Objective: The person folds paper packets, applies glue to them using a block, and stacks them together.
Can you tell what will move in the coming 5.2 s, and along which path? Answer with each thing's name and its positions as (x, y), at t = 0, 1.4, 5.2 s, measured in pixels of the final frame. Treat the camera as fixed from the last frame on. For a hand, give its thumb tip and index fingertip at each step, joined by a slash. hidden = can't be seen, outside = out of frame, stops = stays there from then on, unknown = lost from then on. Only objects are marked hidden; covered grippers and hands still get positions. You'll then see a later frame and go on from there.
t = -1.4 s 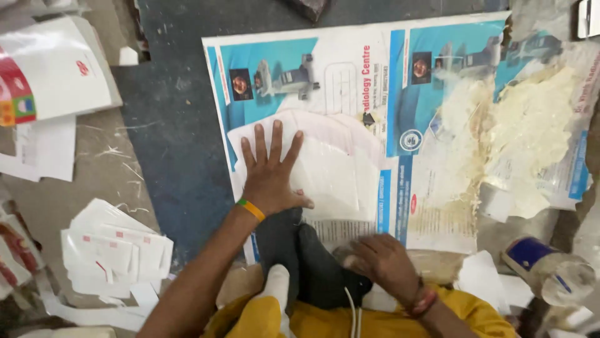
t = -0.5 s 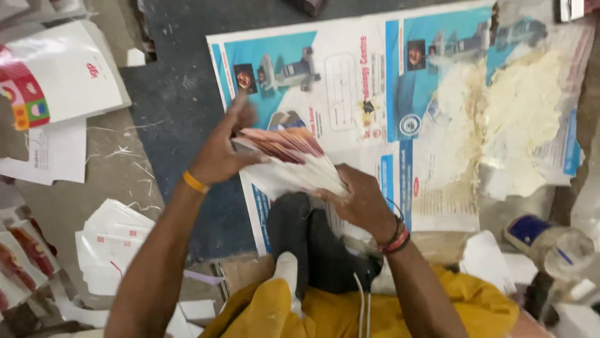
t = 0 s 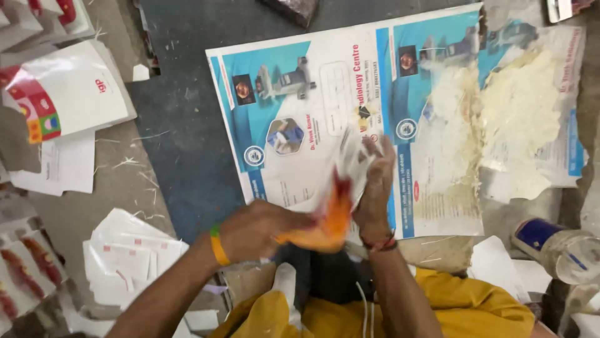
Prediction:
stack of printed paper packets: (336, 195) (330, 209) hidden
left hand: (280, 233)/(309, 221) (291, 185)/(301, 167) unknown
right hand: (361, 156)/(381, 123) (392, 187)/(340, 180) unknown

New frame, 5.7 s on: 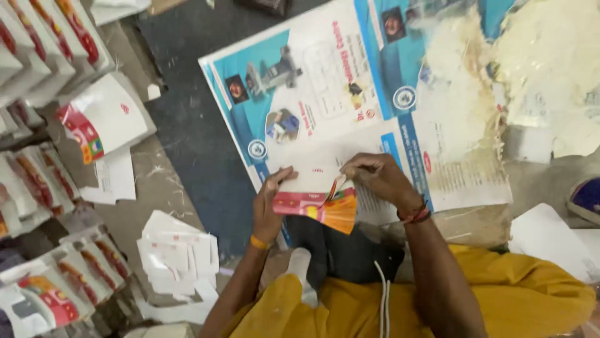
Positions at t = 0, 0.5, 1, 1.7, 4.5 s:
stack of printed paper packets: (316, 195) (305, 177) (297, 185) (298, 192) (366, 195)
left hand: (270, 183)/(289, 169) (265, 172)/(283, 163) (256, 178)/(275, 171) (257, 182)/(275, 175) unknown
right hand: (350, 169)/(345, 170) (334, 164)/(336, 151) (332, 176)/(333, 167) (339, 187)/(323, 171) (380, 208)/(393, 192)

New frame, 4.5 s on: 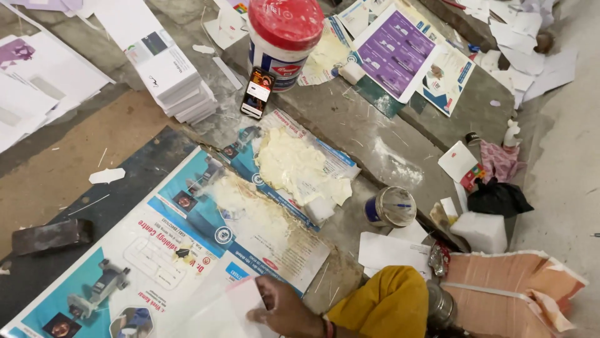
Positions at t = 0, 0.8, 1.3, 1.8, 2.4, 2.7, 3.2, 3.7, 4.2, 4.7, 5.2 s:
stack of printed paper packets: (228, 312) (189, 324) (198, 313) (166, 322) (180, 274) (189, 278) (191, 279) (183, 273) (184, 282) (179, 275) (199, 266)
right hand: (244, 315)/(248, 295) outside/(201, 323) (216, 337)/(224, 274) (191, 324)/(171, 317) (200, 283)/(200, 276) (208, 288)/(220, 284) (214, 245)/(220, 242) (195, 224)/(202, 224) (197, 247)/(207, 244) (202, 246)/(215, 243) (225, 240)/(239, 246)

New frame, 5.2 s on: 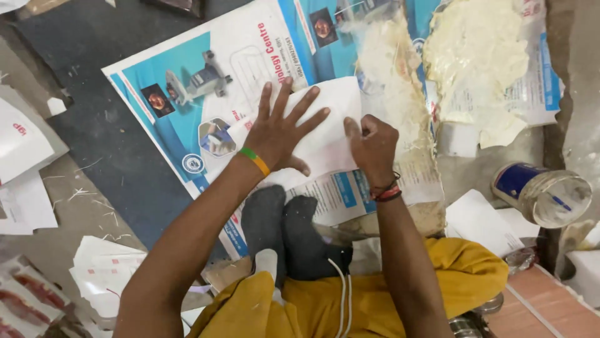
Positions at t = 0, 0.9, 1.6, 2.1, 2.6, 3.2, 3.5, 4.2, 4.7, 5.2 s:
stack of printed paper packets: (305, 131) (316, 121) (321, 127) (319, 129) (304, 136) (307, 127) (300, 131) (295, 118) stops
white glue block: (458, 139) (458, 139) (458, 139) (457, 138) (468, 161) (354, 102) (335, 107) (316, 110) (322, 108) (344, 103)
left hand: (306, 176)/(327, 109) (302, 161)/(332, 89) (333, 131)/(336, 79) (353, 109)/(325, 60) (342, 94)/(315, 36) (324, 137)/(287, 84) (314, 150)/(272, 93) (311, 136)/(260, 80) (308, 132)/(255, 78) (306, 136)/(252, 81)
right hand: (349, 119)/(361, 138) (314, 118)/(319, 121) (471, 133)/(482, 129) (450, 141)/(476, 127) (445, 141)/(461, 131) (340, 110)/(346, 75) (321, 119)/(327, 84) (317, 114)/(296, 87) (325, 113)/(304, 86) (341, 111)/(331, 79)

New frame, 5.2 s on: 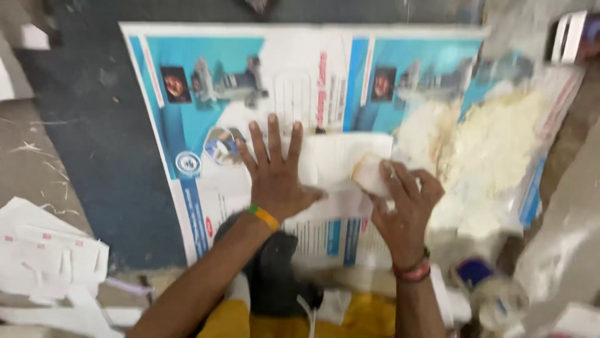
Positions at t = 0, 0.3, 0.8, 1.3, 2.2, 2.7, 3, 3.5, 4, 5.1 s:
stack of printed paper packets: (323, 176) (328, 178) (331, 177) (338, 197) (325, 233) (322, 262) (329, 313) (328, 305) (350, 270) outside
white glue block: (371, 175) (384, 166) (423, 168) (401, 176) (453, 246) (460, 245) stops
left hand: (325, 197)/(295, 123) (327, 198)/(298, 122) (328, 190)/(295, 115) (329, 200)/(289, 127) (334, 205)/(300, 132) (327, 214)/(290, 138) (324, 223)/(284, 152) (320, 224)/(285, 147) (308, 179)/(303, 163) (271, 201)/(283, 177)
right hand: (375, 194)/(383, 166) (379, 179)/(398, 157) (412, 184)/(441, 160) (409, 195)/(412, 168) (443, 247)/(463, 243) (382, 221)/(393, 185) (370, 207)/(372, 176) (358, 243)/(369, 223) (289, 207)/(286, 200) (321, 285)/(341, 289)

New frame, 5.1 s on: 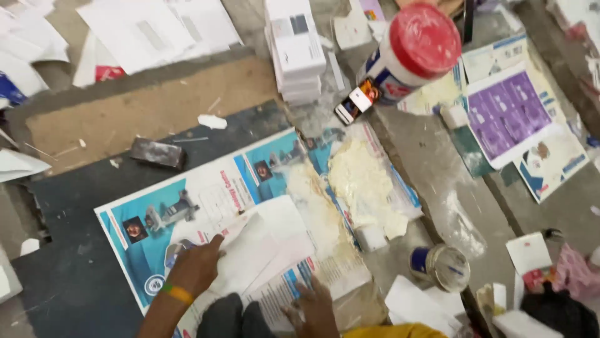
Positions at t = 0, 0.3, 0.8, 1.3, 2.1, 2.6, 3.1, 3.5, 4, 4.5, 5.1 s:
stack of printed paper packets: (261, 246) (251, 229) (251, 229) (251, 229) (269, 201) (273, 200) (264, 213) (262, 207) (245, 224) (243, 218) (235, 218)
bunch of unfolded white packet sheets: hidden (213, 264) (149, 330) outside outside stops
left hand: (216, 255)/(218, 236) (194, 285)/(195, 274) unknown
right hand: (284, 308)/(294, 294) (244, 282)/(253, 271) (183, 305)/(186, 289) (247, 282)/(247, 280) (316, 250)/(316, 244) (290, 242)/(298, 232) (292, 251)/(295, 244) (290, 244)/(297, 230) (263, 282)/(270, 282) (281, 241)/(282, 239) (279, 241)/(281, 234)

